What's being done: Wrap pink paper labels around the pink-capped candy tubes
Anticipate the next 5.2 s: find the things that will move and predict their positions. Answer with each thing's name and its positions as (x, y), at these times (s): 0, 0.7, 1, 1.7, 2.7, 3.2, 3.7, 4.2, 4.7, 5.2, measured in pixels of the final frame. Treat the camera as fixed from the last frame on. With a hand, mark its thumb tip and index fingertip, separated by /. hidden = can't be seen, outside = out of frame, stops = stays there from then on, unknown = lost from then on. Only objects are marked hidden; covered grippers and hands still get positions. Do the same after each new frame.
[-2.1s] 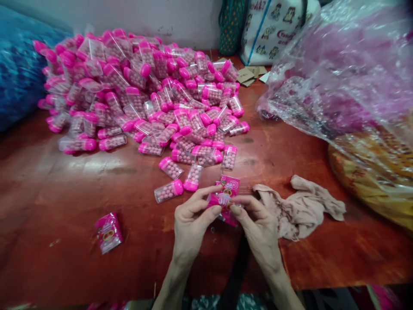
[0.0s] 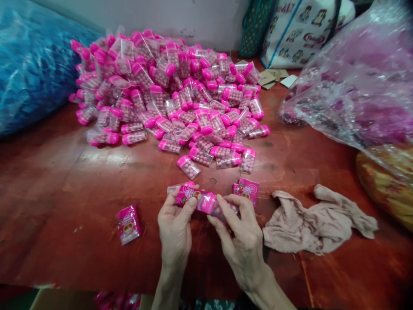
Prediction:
pink-capped candy tube: (216, 207) (232, 208) (228, 207) (232, 205) (233, 206) (260, 220) (264, 228) (258, 221) (252, 216) (252, 209)
pink printed label sleeve: (190, 197) (205, 190) (203, 191) (209, 189) (212, 182) (234, 189) (248, 192) (246, 189) (241, 187) (246, 185)
left hand: (195, 196)/(189, 187) (212, 186)/(223, 188) (209, 186)/(216, 188) (223, 193)/(230, 190) (220, 195)/(230, 189) (239, 208)/(252, 204) (247, 210)/(257, 215) (246, 208)/(253, 210) (245, 210)/(248, 204) (251, 210)/(248, 203)
right hand: (217, 217)/(215, 197) (228, 215)/(233, 198) (223, 215)/(227, 200) (222, 216)/(231, 200) (223, 217)/(222, 205) unknown

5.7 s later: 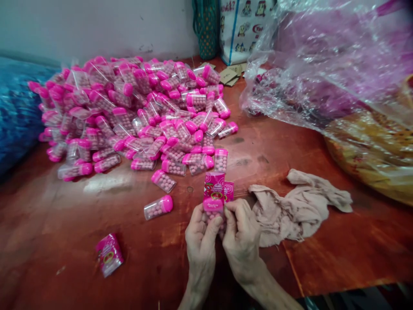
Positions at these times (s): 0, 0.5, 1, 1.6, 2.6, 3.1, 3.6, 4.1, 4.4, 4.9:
pink-capped candy tube: (214, 218) (203, 211) (204, 224) (204, 223) (206, 211) (208, 207) (208, 205) (196, 203) (193, 204) (192, 209)
pink printed label sleeve: (214, 192) (195, 189) (199, 197) (198, 197) (202, 203) (206, 204) (208, 205) (199, 203) (195, 204) (192, 209)
left hand: (220, 215)/(218, 207) (200, 209)/(197, 203) (200, 208)/(207, 210) (201, 210)/(210, 213) (206, 212)/(211, 219) (209, 212)/(218, 219) (212, 212)/(223, 211) (209, 213)/(209, 207) (197, 212)/(205, 207) (198, 215)/(202, 207)
right hand: (231, 210)/(223, 214) (213, 220)/(209, 209) (209, 228)/(206, 231) (209, 226)/(207, 233) (205, 225)/(207, 233) (205, 224)/(209, 233) (203, 224)/(209, 231) (210, 216)/(212, 213) (205, 221)/(207, 230) (206, 218)/(212, 225)

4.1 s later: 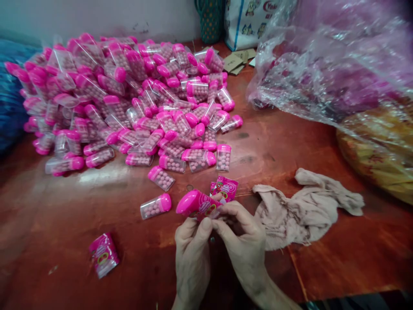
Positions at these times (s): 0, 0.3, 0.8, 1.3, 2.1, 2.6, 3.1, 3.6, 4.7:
pink-capped candy tube: (197, 205) (194, 207) (192, 212) (188, 210) (188, 211) (187, 213) (159, 243) (191, 224) (181, 239)
pink printed label sleeve: (200, 205) (196, 207) (193, 212) (188, 210) (187, 210) (189, 213) (160, 241) (191, 224) (181, 239)
left hand: (211, 217)/(211, 210) (198, 215)/(206, 210) (199, 218)/(203, 209) (190, 210)/(198, 204) (191, 210)/(199, 208) (199, 217)/(198, 208) (171, 228)/(166, 216) (169, 226)/(177, 221) (183, 233)/(183, 211)
right hand: (212, 219)/(214, 216) (206, 226)/(209, 235) (208, 222)/(214, 229) (216, 219)/(220, 227) (208, 229)/(219, 240) (211, 217)/(213, 224) (205, 219)/(209, 230) (203, 220)/(207, 230) (203, 234)/(189, 219)

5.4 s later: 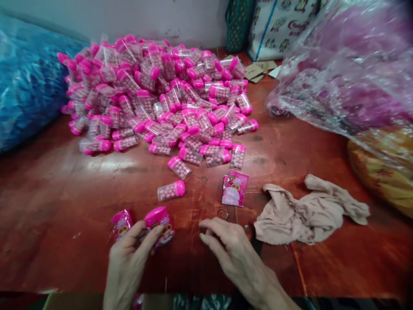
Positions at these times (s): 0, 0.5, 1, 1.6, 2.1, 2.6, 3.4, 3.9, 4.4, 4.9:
pink printed label sleeve: (235, 188) (235, 188) (235, 188) (236, 186) (237, 188) (239, 188) (235, 199) (220, 207) (217, 204) (212, 206)
crumpled beige cloth: (308, 213) (314, 212) (317, 212) (308, 215) stops
left hand: (164, 227)/(159, 220) (244, 235)/(241, 223) (264, 226)/(268, 232) (228, 193)/(229, 188) (233, 195)/(230, 185) (235, 195)/(239, 185) (244, 197)/(242, 198) (230, 199)/(224, 199) (225, 198)/(219, 202) (219, 198)/(214, 201)
right hand: (208, 236)/(201, 225) (275, 224)/(275, 206) (282, 227)/(277, 220) (250, 195)/(252, 197) (257, 208)/(257, 192) (257, 196)/(247, 197) (241, 207)/(239, 215) (231, 207)/(232, 225) (221, 210)/(230, 227) (222, 210)/(221, 217)

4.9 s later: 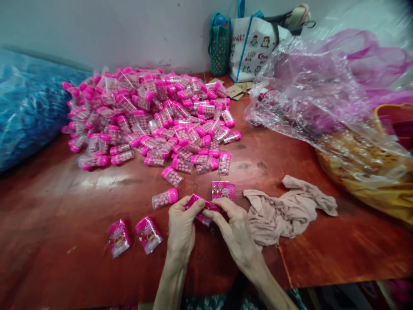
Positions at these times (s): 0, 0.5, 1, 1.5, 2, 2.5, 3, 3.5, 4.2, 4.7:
pink-capped candy tube: (165, 199) (165, 199) (165, 199) (170, 204) (188, 202) (181, 205) (174, 193) (186, 190) (190, 191) (189, 188)
pink printed label sleeve: (202, 209) (198, 212) (188, 222) (137, 212) (154, 207) (165, 200) (154, 191) (167, 179) (173, 174) (178, 173)
left hand: (205, 200)/(202, 204) (191, 206)/(184, 201) (179, 215)/(180, 215) (120, 210)/(124, 207) (132, 205)/(136, 203) (149, 192)/(151, 189) (142, 183)/(147, 181) (172, 177)/(175, 172) (178, 171)/(187, 166) (183, 172)/(192, 172)
right hand: (209, 210)/(208, 217) (207, 207)/(204, 219) (196, 211)/(199, 230) (170, 208)/(165, 205) (182, 204)/(188, 188) (174, 210)/(178, 190) (171, 197)/(171, 184) (180, 196)/(181, 180) (185, 196)/(190, 173) (185, 196)/(183, 183)

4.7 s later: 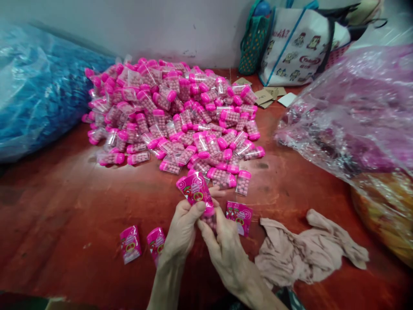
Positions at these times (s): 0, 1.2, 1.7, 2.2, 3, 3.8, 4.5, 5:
pink printed label sleeve: (196, 192) (200, 197) (201, 197) (197, 199) (197, 192) (215, 198) (214, 196) (210, 194)
right hand: (203, 225)/(201, 206) (202, 225)/(197, 211) (204, 225)/(198, 212) (199, 227)/(198, 235) (218, 213)/(220, 209) (224, 201)/(222, 221) (209, 208)/(207, 218) (209, 210)/(202, 214)

